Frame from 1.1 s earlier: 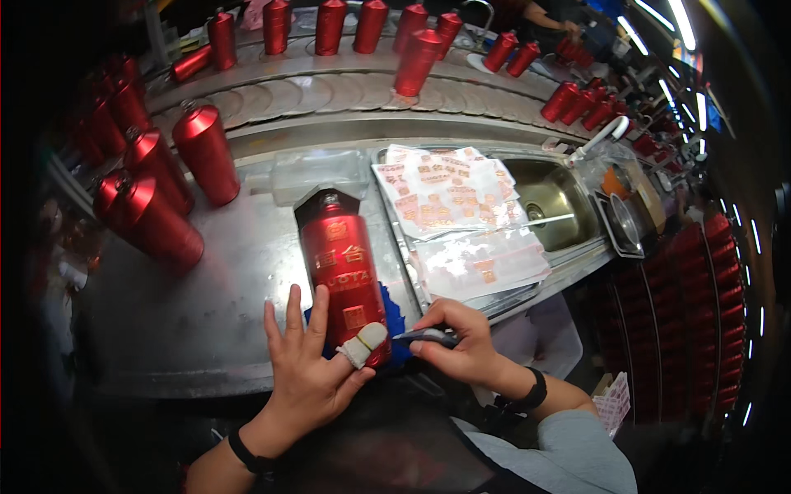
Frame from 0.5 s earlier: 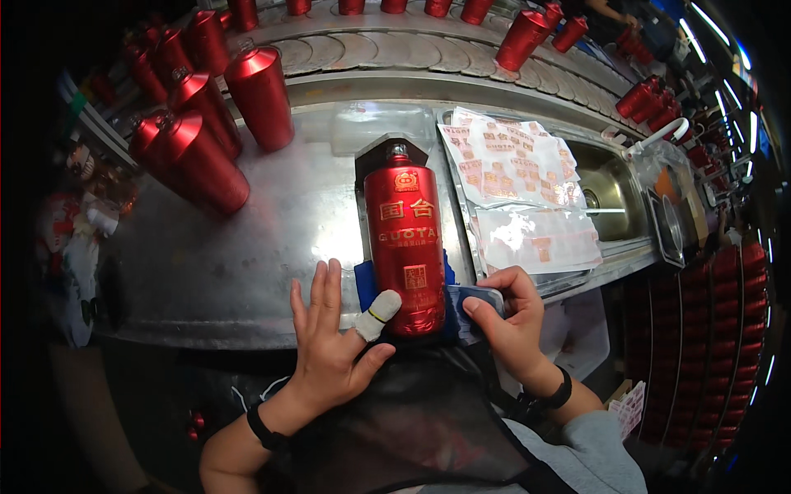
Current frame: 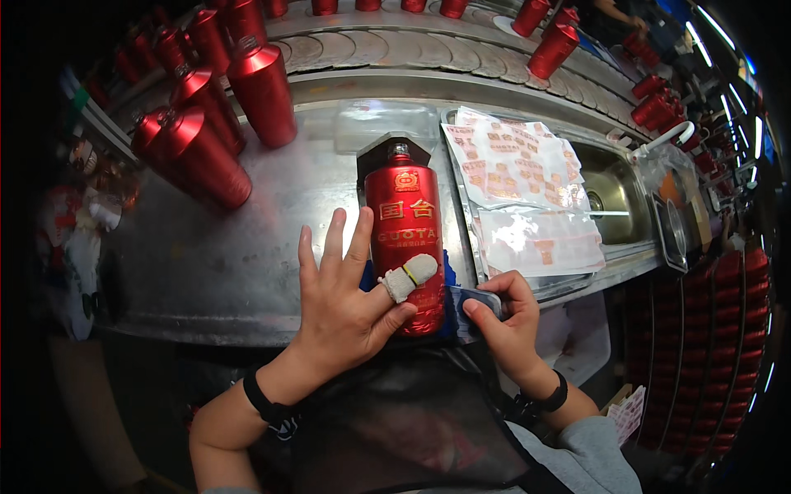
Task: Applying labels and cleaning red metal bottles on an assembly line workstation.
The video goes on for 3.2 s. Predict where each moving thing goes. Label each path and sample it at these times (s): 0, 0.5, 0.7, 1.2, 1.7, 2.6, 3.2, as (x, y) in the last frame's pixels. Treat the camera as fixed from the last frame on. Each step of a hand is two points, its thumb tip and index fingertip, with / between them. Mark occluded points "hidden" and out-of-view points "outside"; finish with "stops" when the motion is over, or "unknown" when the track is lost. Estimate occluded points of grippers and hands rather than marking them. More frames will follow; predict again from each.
red metal bottle with gold label: (405, 242) (405, 242) (405, 242) (405, 242) (405, 242) (405, 242) (410, 263)
blue-gray scraper card: (473, 306) (472, 305) (478, 302) (398, 320) (477, 281) (472, 277) hidden
left hand: (412, 309)/(411, 270) (416, 318)/(418, 287) (414, 335)/(415, 302) (369, 346)/(365, 304) (403, 319)/(408, 275) (317, 193)/(329, 186) (391, 158)/(403, 178)
right hand: (467, 302)/(481, 291) (467, 301)/(481, 290) (473, 299)/(488, 289) (416, 348)/(402, 335) (467, 282)/(474, 268) (474, 269)/(471, 259) (428, 334)/(450, 276)

